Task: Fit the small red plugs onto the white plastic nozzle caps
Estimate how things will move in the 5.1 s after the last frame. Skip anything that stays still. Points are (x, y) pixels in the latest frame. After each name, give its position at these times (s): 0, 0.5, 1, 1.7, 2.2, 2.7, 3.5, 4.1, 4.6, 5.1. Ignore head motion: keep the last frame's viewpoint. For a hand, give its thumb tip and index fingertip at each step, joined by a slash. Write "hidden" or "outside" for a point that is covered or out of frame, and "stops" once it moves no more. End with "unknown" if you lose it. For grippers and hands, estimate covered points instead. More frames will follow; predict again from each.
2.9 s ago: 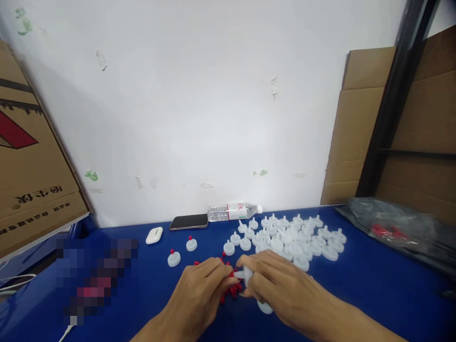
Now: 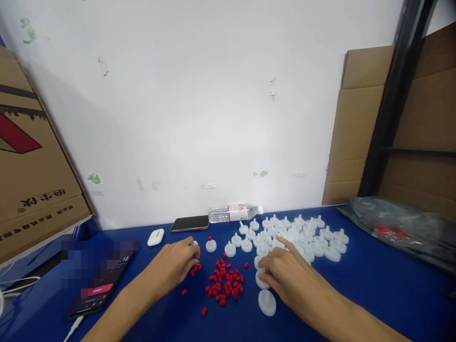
white nozzle cap: (262, 278) (255, 259) (252, 271) (252, 270) (250, 270) (250, 280) (248, 272) (202, 253) stops
small red plug: hidden (201, 248) hidden hidden (240, 272) hidden hidden (195, 247) (198, 246) (201, 245)
left hand: (194, 257)/(195, 264) (198, 250)/(202, 254) (238, 276)/(249, 274) (237, 283)/(252, 280) (236, 275)/(244, 274) (230, 274)/(242, 277) (234, 269)/(240, 271) (201, 245)/(202, 252) (198, 251)/(197, 258) (199, 262)/(198, 266)
right hand: (265, 268)/(269, 284) (265, 266)/(253, 266) (256, 272)/(246, 273) (254, 275)/(238, 260) (255, 280)/(232, 255) (249, 286)/(230, 267) (262, 279)/(231, 275) (262, 257)/(249, 251) (261, 254)/(264, 259) (269, 256)/(266, 264)

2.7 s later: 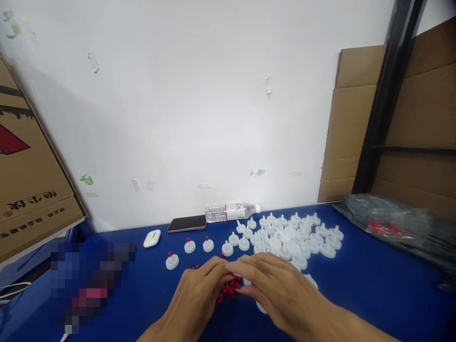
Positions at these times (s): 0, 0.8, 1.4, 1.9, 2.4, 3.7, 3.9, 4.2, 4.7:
white nozzle cap: (247, 279) (244, 272) (199, 253) stops
white nozzle cap: hidden hidden (256, 263) (256, 263) (253, 262) (246, 273) (246, 274) (246, 275) (250, 284)
left hand: (227, 274)/(239, 277) (231, 269)/(237, 271) (198, 245)/(199, 252) (195, 251)/(194, 259) (195, 263)/(195, 267) (240, 290)/(247, 291) (240, 288)/(245, 287) (241, 288)/(242, 284) (232, 279)/(237, 295)
right hand: (246, 286)/(227, 267) (258, 278)/(227, 275) (259, 256)/(245, 250) (257, 253)/(261, 258) (266, 255)/(263, 262) (248, 281)/(238, 280) (248, 282)/(239, 281) (249, 283)/(239, 280) (241, 295)/(234, 274)

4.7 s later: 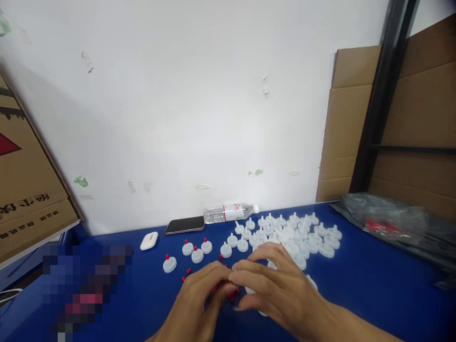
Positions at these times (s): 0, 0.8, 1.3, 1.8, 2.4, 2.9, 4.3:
white nozzle cap: (249, 288) (243, 286) (184, 259) (182, 260) stops
white nozzle cap: (263, 305) (263, 305) (263, 305) (262, 305) (255, 290) (253, 283) (243, 287)
left hand: (231, 282)/(236, 299) (237, 284)/(238, 316) (188, 244)/(174, 263) (189, 253)/(185, 257) (190, 266)/(191, 270) (221, 282)/(230, 285) (213, 289)/(228, 292)
right hand: (240, 299)/(233, 278) (245, 306)/(236, 297) (256, 276)/(251, 279) (255, 281)/(271, 298) (248, 286)/(263, 299) (253, 287)/(252, 288) (243, 304)/(238, 288)

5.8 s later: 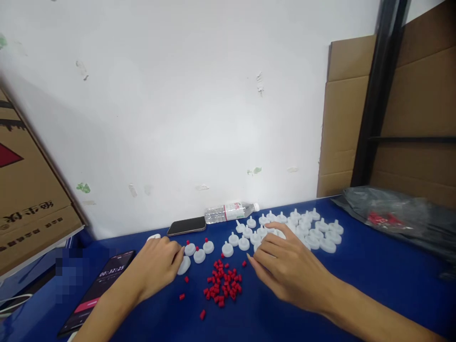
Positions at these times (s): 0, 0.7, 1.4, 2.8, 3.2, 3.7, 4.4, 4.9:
white nozzle cap: (183, 265) (181, 271) hidden (170, 279) stops
white nozzle cap: hidden hidden (248, 254) (240, 281) (242, 290) (212, 254) (194, 269) (194, 269)
small red plug: hidden hidden (194, 259) (230, 280) hidden hidden (191, 262) (191, 262)
small red plug: (182, 296) (182, 296) (182, 296) (182, 296) (182, 296) (182, 296) (182, 296) (204, 282)
left hand: (182, 248)/(171, 268) (187, 265)/(188, 271) (194, 259)/(195, 263) (230, 277)/(229, 305) (231, 282)/(230, 314) (205, 253)/(202, 261) (183, 272)/(182, 281) (181, 289)/(185, 296)
right hand: (253, 256)/(260, 268) (251, 259)/(253, 256) (242, 273)/(241, 255) (251, 291)/(247, 304) (253, 297)/(251, 315) (248, 263)/(239, 252) (249, 258)/(240, 249) (251, 261)/(244, 254)

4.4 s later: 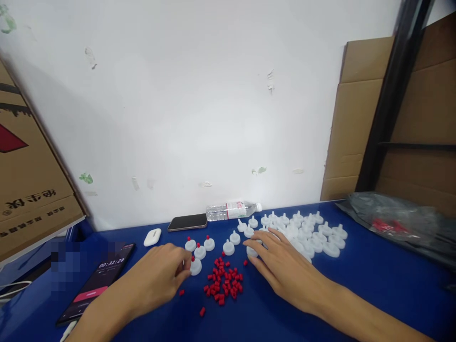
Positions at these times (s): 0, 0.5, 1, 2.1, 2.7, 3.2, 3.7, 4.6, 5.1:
white nozzle cap: (252, 251) (254, 252) (243, 268) (245, 283) (198, 270) (187, 280) hidden hidden hidden
white nozzle cap: hidden hidden hidden hidden hidden (272, 254) (263, 260) (245, 273) (243, 271)
small red plug: (181, 292) (205, 279) (232, 266) (233, 279) hidden hidden hidden hidden hidden
small red plug: (202, 311) (202, 311) (202, 311) (202, 311) (202, 311) (202, 311) (215, 297) (239, 272) (237, 276)
left hand: (185, 268)/(184, 277) (182, 284)/(186, 292) (231, 263)/(234, 267) (227, 280)/(229, 302) (198, 255)/(178, 274) (203, 268)/(186, 290) (202, 306)/(198, 318) (236, 272)/(248, 269) (233, 270)/(240, 268)
right hand: (253, 258)/(244, 248) (255, 261)/(247, 253) (249, 281)/(240, 280) (255, 294)/(245, 301) (258, 265)/(255, 273) (277, 253)/(276, 259) (264, 262)/(268, 261) (255, 270)/(229, 250) (261, 278)/(232, 254)

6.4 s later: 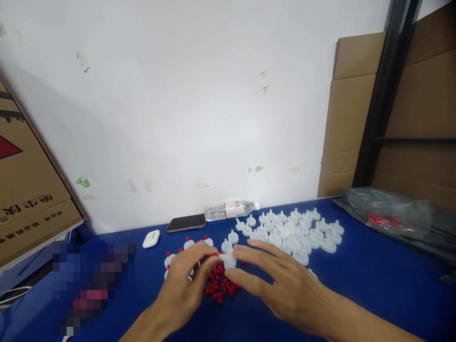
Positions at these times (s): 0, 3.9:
left hand: (215, 257)/(220, 267) (206, 258)/(216, 258)
right hand: (255, 274)/(231, 274) (239, 237)/(221, 236)

